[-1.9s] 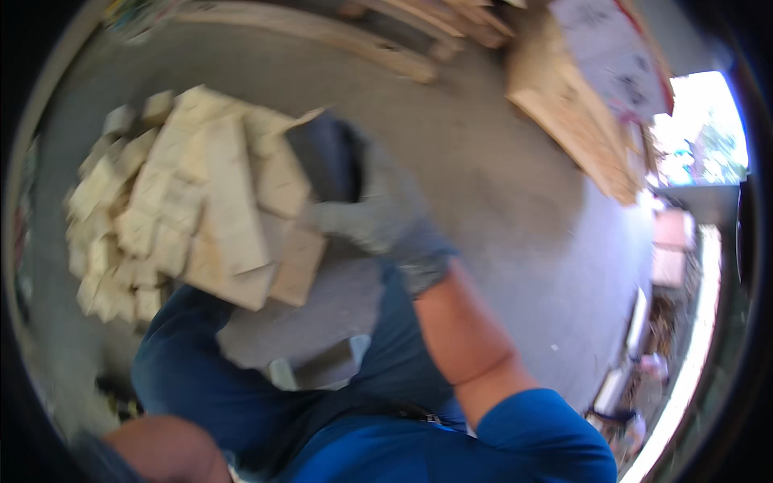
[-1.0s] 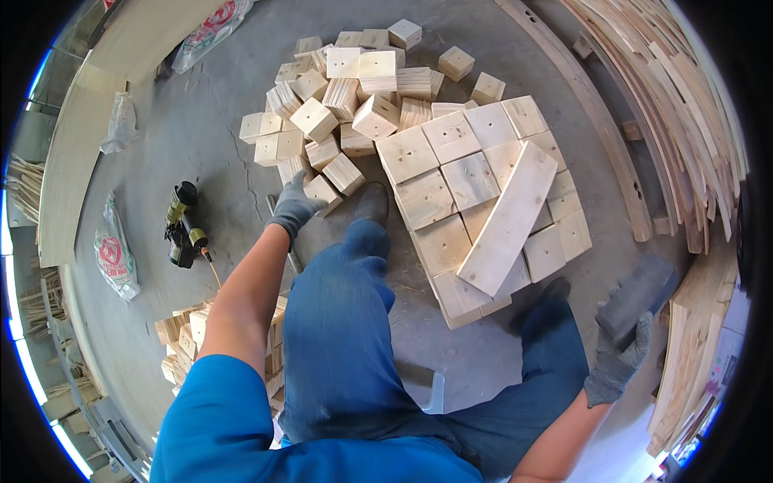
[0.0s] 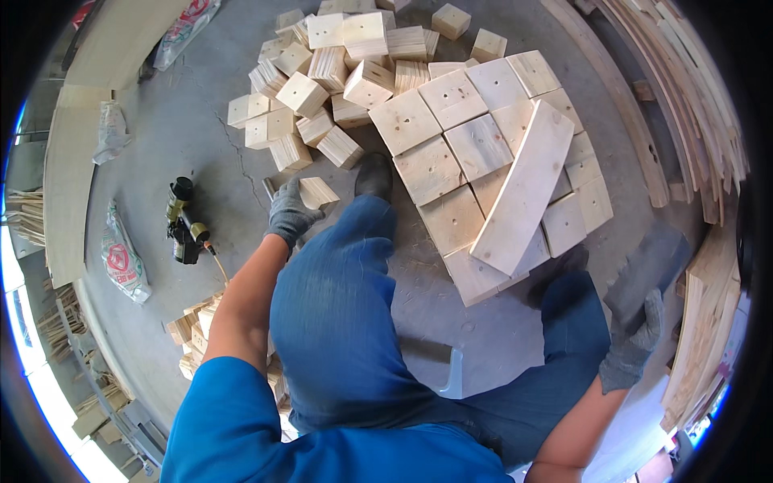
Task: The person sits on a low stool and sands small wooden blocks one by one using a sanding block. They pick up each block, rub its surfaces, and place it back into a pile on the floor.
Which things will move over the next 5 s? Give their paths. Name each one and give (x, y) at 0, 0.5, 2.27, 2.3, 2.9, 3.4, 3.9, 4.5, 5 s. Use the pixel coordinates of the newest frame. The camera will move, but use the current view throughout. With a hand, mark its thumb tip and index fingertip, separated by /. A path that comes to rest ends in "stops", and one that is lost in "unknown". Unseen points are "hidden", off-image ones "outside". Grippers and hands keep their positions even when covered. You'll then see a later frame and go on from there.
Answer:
dark gray sanding block: (646, 278) (646, 286) (541, 264) (536, 265) (546, 208) (537, 224) (535, 268) (545, 179) (534, 284)
small wooden block: (315, 193) (293, 136) (528, 227) (527, 225) (526, 228) (523, 228) (533, 222) (526, 228) (534, 222)
left hand: (320, 214)/(297, 181) (300, 166)/(255, 94) (520, 260)/(513, 187) (519, 259)/(513, 188) (522, 257)/(511, 185) (521, 254)/(512, 185) (526, 252)/(514, 186) (525, 262)/(514, 185) (528, 251)/(515, 185)
right hand: (653, 296)/(644, 260) (647, 292)/(644, 264) (514, 291)/(570, 245) (513, 291)/(566, 245) (523, 231)/(557, 188) (519, 249)/(550, 206) (510, 293)/(548, 254) (526, 200)/(558, 157) (508, 303)/(547, 269)

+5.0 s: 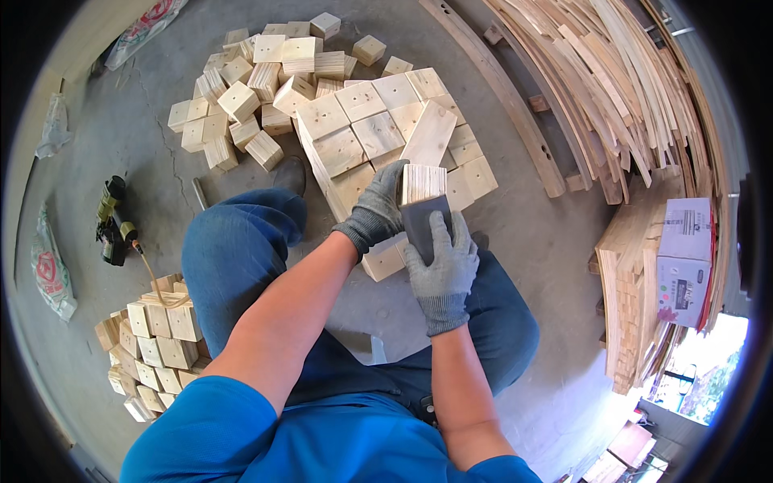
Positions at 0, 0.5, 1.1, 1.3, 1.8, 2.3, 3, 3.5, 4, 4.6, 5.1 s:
dark gray sanding block: (429, 228) (428, 159) (422, 184) (421, 151) (422, 232) (426, 148) (427, 186) (434, 200) (448, 170) (448, 232) (453, 149)
right hand: (410, 250)/(437, 213) (413, 175)/(438, 143) (409, 205)/(432, 168) (408, 168)/(431, 135) (405, 256)/(425, 221) (410, 165)/(430, 133) (413, 203)/(431, 171) (418, 215)/(439, 184) (432, 183)/(454, 153) (426, 247)/(456, 216) (440, 162)/(464, 136)

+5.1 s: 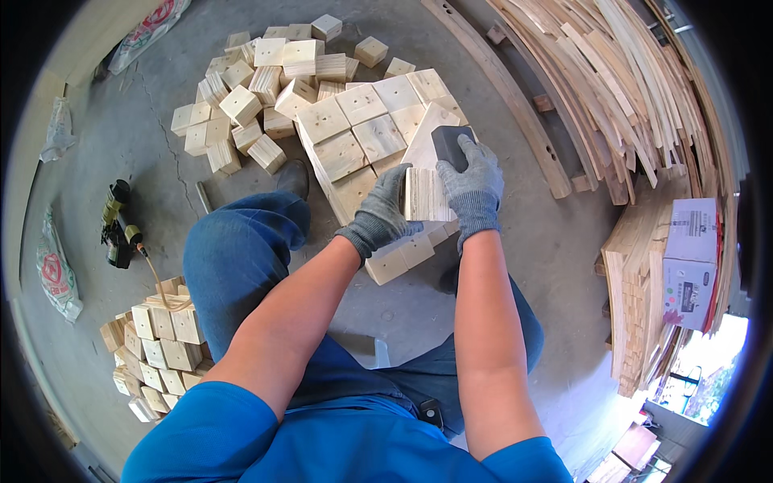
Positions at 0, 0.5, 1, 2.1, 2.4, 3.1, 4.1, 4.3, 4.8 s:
dark gray sanding block: (455, 153) (447, 238) (456, 156) (432, 197) (426, 224) (430, 214) (429, 223) (429, 232) (432, 158)
right hand: (442, 167)/(466, 140) (427, 251)/(454, 219) (440, 171)/(462, 142) (417, 218)/(439, 180) (411, 246)/(430, 208) (414, 237)/(435, 198) (415, 247)/(434, 208) (414, 258)/(433, 219) (419, 176)/(440, 144)

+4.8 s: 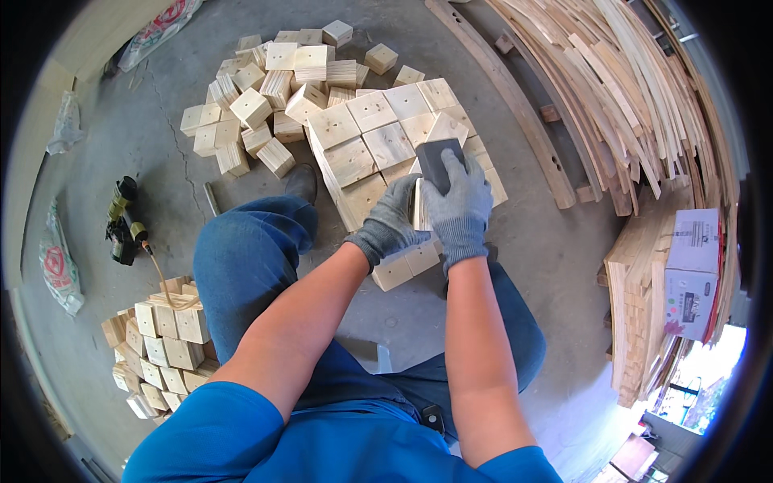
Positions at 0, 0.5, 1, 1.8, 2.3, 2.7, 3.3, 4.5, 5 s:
dark gray sanding block: (442, 168) (440, 236) (464, 184) (457, 167) (439, 238) (442, 155) (525, 242) (510, 222) (513, 224)
small wooden block: (431, 205) (437, 201) (435, 204) (435, 204) (438, 202) (434, 206) (431, 202) (421, 206) (421, 183)
left hand: (435, 234)/(420, 175) (435, 229)/(420, 179) (428, 235)/(416, 177) (433, 235)/(418, 177) (437, 231)/(420, 177) (433, 235)/(419, 176) (426, 237)/(410, 167) (399, 218)/(428, 168) (400, 201)/(425, 150)
right hand: (429, 185)/(450, 154) (425, 259)/(447, 222) (447, 199)/(472, 169) (446, 183)/(467, 153) (424, 260)/(446, 224) (432, 175)/(449, 143) (511, 253)/(537, 231) (498, 234)/(516, 217) (504, 230)/(513, 219)

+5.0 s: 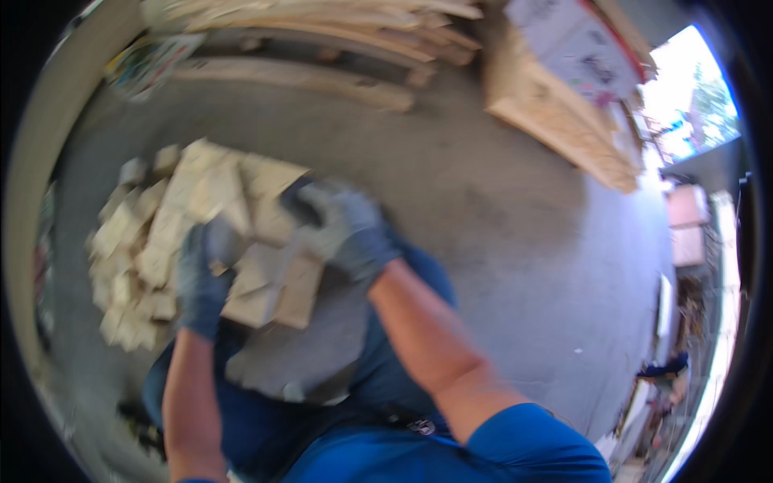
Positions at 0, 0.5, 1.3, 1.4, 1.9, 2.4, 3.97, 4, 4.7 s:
dark gray sanding block: (304, 202) (318, 206) (287, 247) (278, 259) (262, 265) (237, 234) (239, 199) (239, 197) (261, 225)
small wooden block: (226, 244) (237, 248) (249, 247) (250, 248) (257, 242) (254, 250) (262, 241) stops
left hand: (229, 270)/(201, 223) (258, 290)/(245, 255) (267, 288)/(209, 251) (272, 288)/(216, 246) (279, 271)/(233, 232) (275, 268)/(232, 231) (279, 268)/(236, 234) stops
right hand: (298, 217)/(303, 196) (321, 231)/(323, 190) (296, 271)/(287, 231) (288, 285)/(277, 245) (274, 291)/(255, 254) (244, 258)/(232, 221) (242, 222)/(236, 185) (242, 217)/(236, 181) (264, 247)/(257, 209)

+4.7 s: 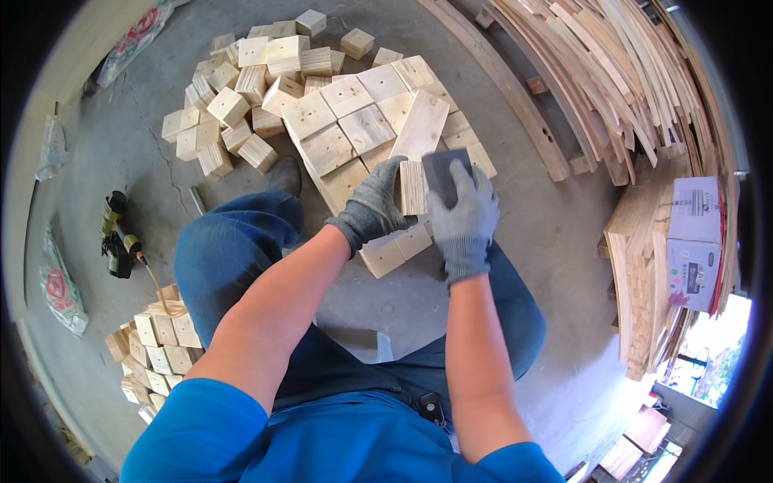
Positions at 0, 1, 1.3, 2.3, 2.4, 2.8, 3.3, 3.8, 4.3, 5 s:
dark gray sanding block: (449, 179) (448, 153) (455, 165) (460, 190) (460, 219) (455, 183) (444, 196) (441, 163) (515, 184) (515, 195)
left hand: (415, 219)/(403, 162) (416, 218)/(403, 161) (417, 218)/(405, 161) (418, 218)/(406, 161) (420, 217)/(408, 161) (418, 218)/(406, 162) (418, 218)/(405, 162) (419, 218)/(407, 161) (417, 219)/(404, 159) (396, 213)/(401, 139)
right hand: (434, 197)/(457, 165) (434, 168)/(457, 138) (437, 180)/(462, 149) (442, 204)/(469, 176) (441, 236)/(467, 205) (440, 197)/(464, 167) (428, 213)/(453, 179) (427, 180)/(449, 146) (502, 192)/(527, 166) (501, 212)/(526, 191)

